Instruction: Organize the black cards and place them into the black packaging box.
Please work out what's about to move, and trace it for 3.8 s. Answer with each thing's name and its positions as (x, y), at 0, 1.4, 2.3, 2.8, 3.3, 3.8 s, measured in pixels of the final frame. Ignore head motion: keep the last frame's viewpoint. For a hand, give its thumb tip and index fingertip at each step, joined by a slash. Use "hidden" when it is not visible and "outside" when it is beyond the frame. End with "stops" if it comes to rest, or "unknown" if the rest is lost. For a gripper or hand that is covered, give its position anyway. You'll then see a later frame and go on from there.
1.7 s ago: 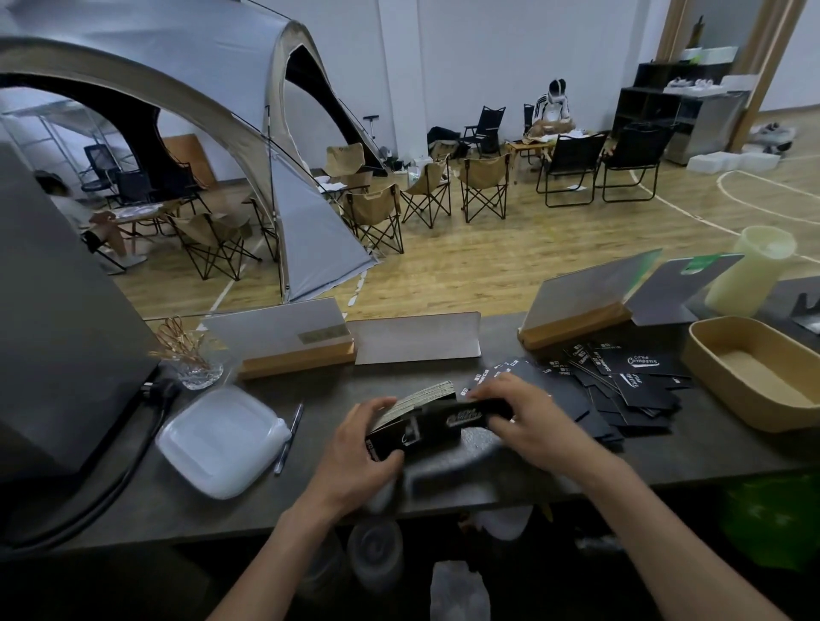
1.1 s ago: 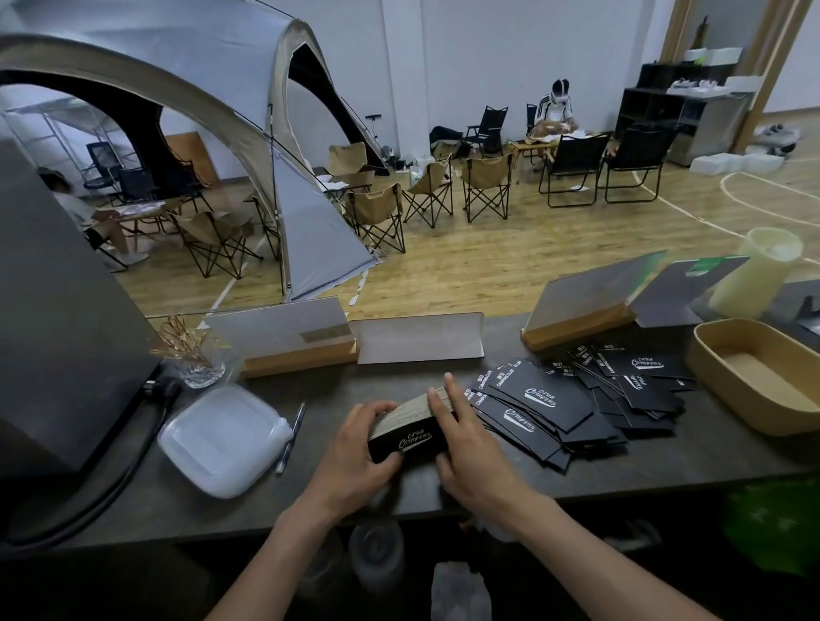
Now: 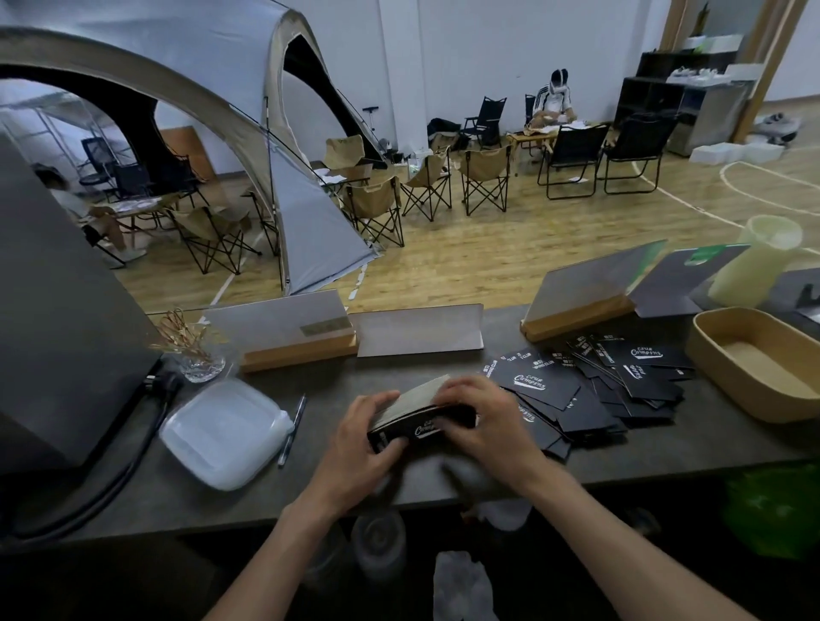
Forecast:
black card with white logo: (536, 380) (544, 380) (519, 367) (438, 429) (415, 429) (442, 426)
left hand: (406, 441)/(400, 395) (400, 440)/(397, 407) (411, 439)/(402, 398) (419, 441)/(404, 398) (418, 445)/(391, 390) (413, 453)/(382, 395)
right hand: (438, 421)/(434, 404) (556, 393)/(588, 379) (548, 387)/(537, 365) (460, 437)/(448, 404) (429, 427)/(415, 402) (382, 446)/(370, 420)

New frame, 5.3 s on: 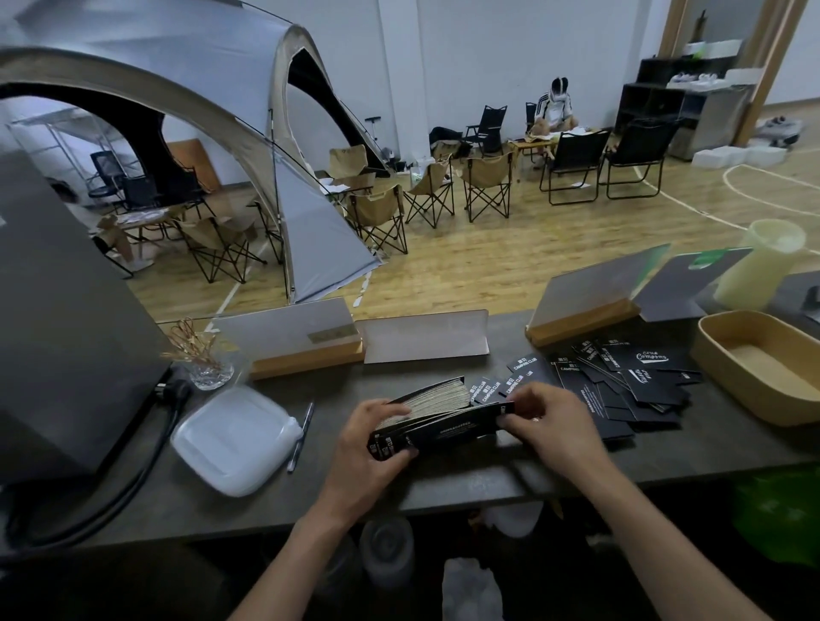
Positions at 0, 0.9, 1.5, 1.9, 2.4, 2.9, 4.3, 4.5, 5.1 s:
black card with white logo: hidden (544, 406) (522, 413) (515, 413) (451, 397) hidden hidden hidden hidden
black card with white logo: hidden hidden hidden hidden hidden (539, 393) (531, 383) (497, 391) (536, 380)
left hand: (415, 452)/(408, 410) (415, 451)/(412, 395) (413, 439)/(417, 403) (404, 438)/(405, 405) (414, 451)/(390, 379) (411, 442)/(398, 385) (396, 436)/(390, 388) (394, 435)/(386, 388) (403, 436)/(403, 388)
right hand: (498, 422)/(508, 411) (473, 439)/(494, 372) (514, 425)/(541, 406) (503, 433)/(508, 398) (476, 402)/(458, 394) (450, 445)/(463, 381) (497, 438)/(501, 380) (496, 417)/(502, 378) (532, 401)/(532, 371)

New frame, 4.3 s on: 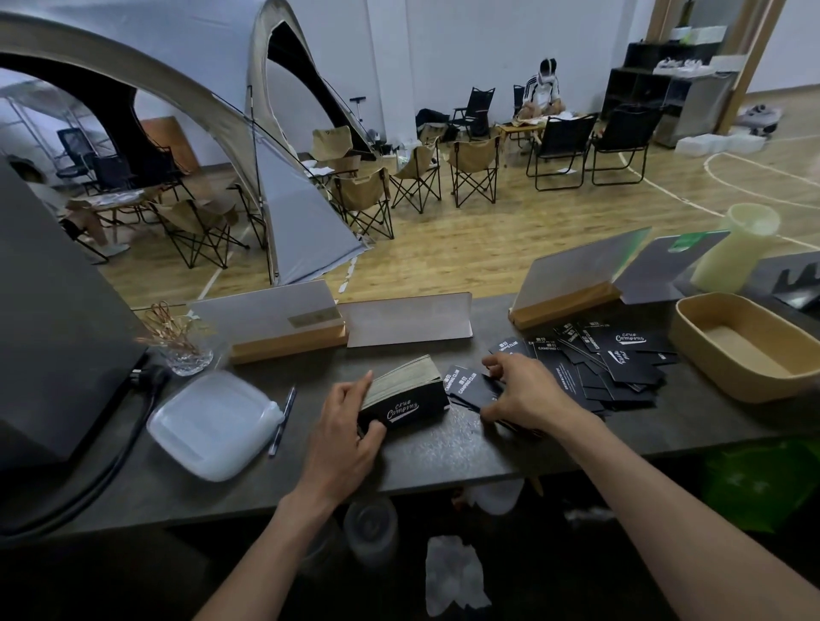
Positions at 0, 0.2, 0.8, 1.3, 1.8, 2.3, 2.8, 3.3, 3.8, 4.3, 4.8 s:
black card with white logo: (512, 365) (479, 373) (518, 362) (518, 364) hidden hidden hidden hidden hidden hidden hidden
black card with white logo: hidden hidden (501, 386) (499, 389) (493, 390) (489, 381) (486, 368) (407, 412) hidden hidden hidden
left hand: (378, 419)/(372, 371) (376, 417)/(368, 371) (385, 418)/(385, 371) (385, 418)/(385, 371) (385, 417)/(384, 371) (385, 416)/(385, 371) (388, 414)/(387, 367) (412, 429)/(384, 367) (393, 425)/(388, 375) (394, 426)/(404, 390) (393, 424)/(403, 396)
right hand: (479, 419)/(483, 362) (478, 398)/(484, 360) (513, 382)/(513, 353) (494, 375)/(504, 339) (495, 421)/(509, 376) (488, 411)/(498, 367) (489, 392)/(492, 366) (430, 419)/(405, 381) (451, 401)/(453, 397) (446, 379)/(450, 381) (494, 353)/(497, 359)

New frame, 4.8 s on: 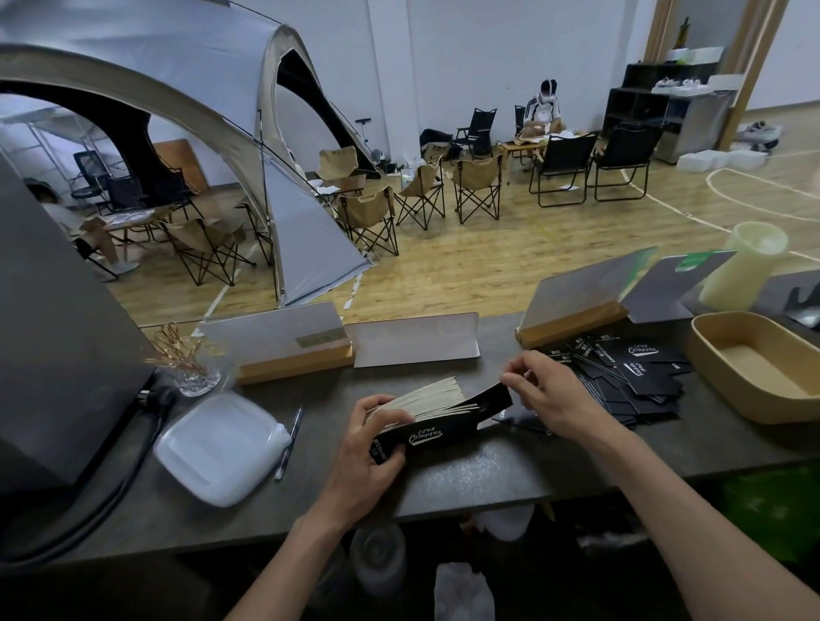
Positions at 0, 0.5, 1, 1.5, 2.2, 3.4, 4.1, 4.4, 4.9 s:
stack of black cards: (423, 416) (421, 417) (413, 415) (426, 416) (433, 400) (447, 396) (456, 396) (445, 395) (442, 396)
loose pile of black cards: (605, 383) (605, 383) (605, 383) (605, 383) (605, 383) (605, 383) (593, 386) (561, 395) (545, 423)
black card with white logo: (480, 405) (494, 409) (465, 424) (432, 430) hidden hidden hidden hidden hidden
black card with white logo: hidden hidden hidden (549, 415) (521, 414) (484, 411) hidden hidden hidden
left hand: (401, 448)/(411, 419) (400, 448)/(412, 419) (422, 454)/(398, 385) (403, 450)/(405, 399) (408, 427)/(414, 385) (417, 423)/(409, 363) (435, 417)/(426, 370) (426, 415)/(418, 369) (420, 419)/(416, 372)
right hand: (503, 375)/(506, 380) (505, 391)/(508, 398) (505, 403)/(497, 380) (450, 427)/(474, 376) (518, 425)/(516, 417) (493, 397)/(500, 404) (590, 330)/(603, 321) (541, 377)/(560, 358) (566, 404)/(557, 365)

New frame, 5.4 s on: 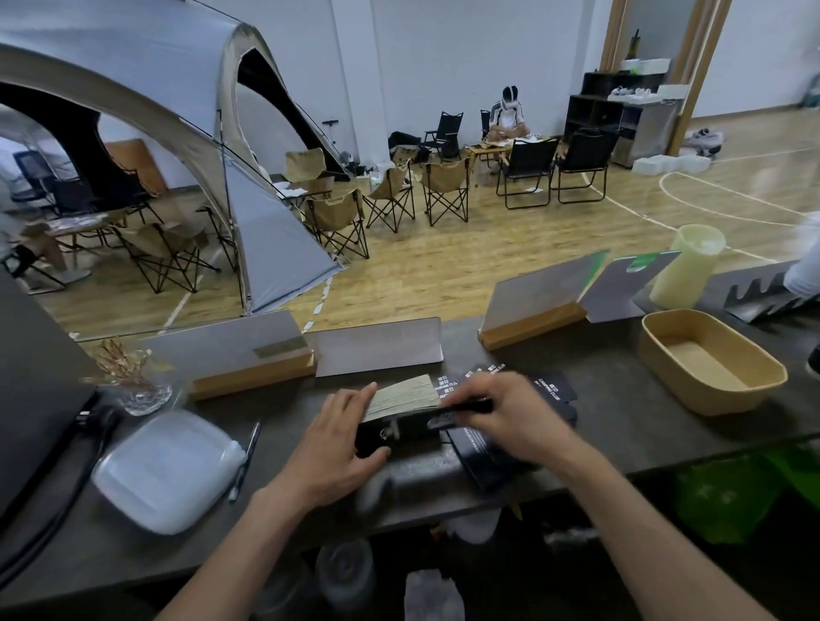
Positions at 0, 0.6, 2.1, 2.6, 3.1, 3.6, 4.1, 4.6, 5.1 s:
stack of black cards: (398, 410) (401, 410) (397, 413) (383, 414) (394, 416) (393, 418) (380, 411) (390, 412) (396, 418)
black card with white logo: hidden (528, 387) (543, 397) (382, 437) hidden hidden hidden hidden hidden
black card with white logo: hidden hidden hidden hidden hidden (515, 420) (417, 425) (407, 423) (395, 436)
left hand: (388, 444)/(375, 378) (378, 432)/(376, 386) (373, 431)/(374, 383) (381, 449)/(368, 375) (372, 445)/(367, 377) (374, 451)/(368, 380) (399, 464)/(368, 378) (379, 440)/(373, 386) (382, 445)/(366, 377)
right hand: (455, 421)/(441, 405) (539, 388)/(549, 379) (549, 405)/(539, 379) (390, 445)/(381, 424) (477, 412)/(509, 381) (518, 362)/(517, 355) (441, 400)/(437, 408) (442, 418)/(456, 407) (431, 431)/(437, 379)

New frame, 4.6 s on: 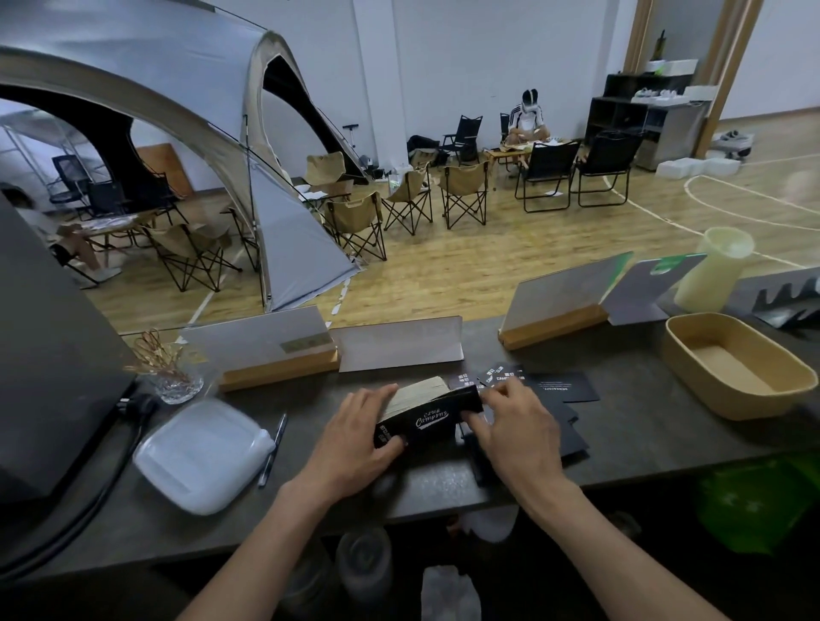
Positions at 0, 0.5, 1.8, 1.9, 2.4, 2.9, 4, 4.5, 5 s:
black card with white logo: (429, 417) (417, 430) hidden hidden hidden hidden hidden hidden hidden
black card with white logo: hidden (538, 416) (427, 428) (421, 428) hidden hidden hidden hidden hidden
black card with white logo: hidden hidden (516, 399) (516, 399) (524, 404) (426, 433) hidden hidden hidden
black card with white logo: hidden hidden hidden hidden hidden (562, 407) (519, 373) (411, 428) hidden
black card with white logo: hidden hidden hidden hidden hidden hidden hidden (549, 389) (551, 370)
left hand: (403, 433)/(397, 381) (404, 438)/(390, 372) (427, 442)/(392, 370) (416, 430)/(393, 369) (400, 435)/(390, 371) (422, 455)/(392, 371) (398, 426)/(389, 369) (401, 437)/(392, 372) (401, 438)/(392, 373)
right hand: (464, 414)/(477, 403) (453, 426)/(459, 376) (445, 457)/(425, 401) (432, 461)/(415, 400) (541, 404)/(562, 391) (444, 436)/(437, 425) (528, 401)/(534, 362) (462, 399)/(456, 388) (550, 389)/(563, 368)

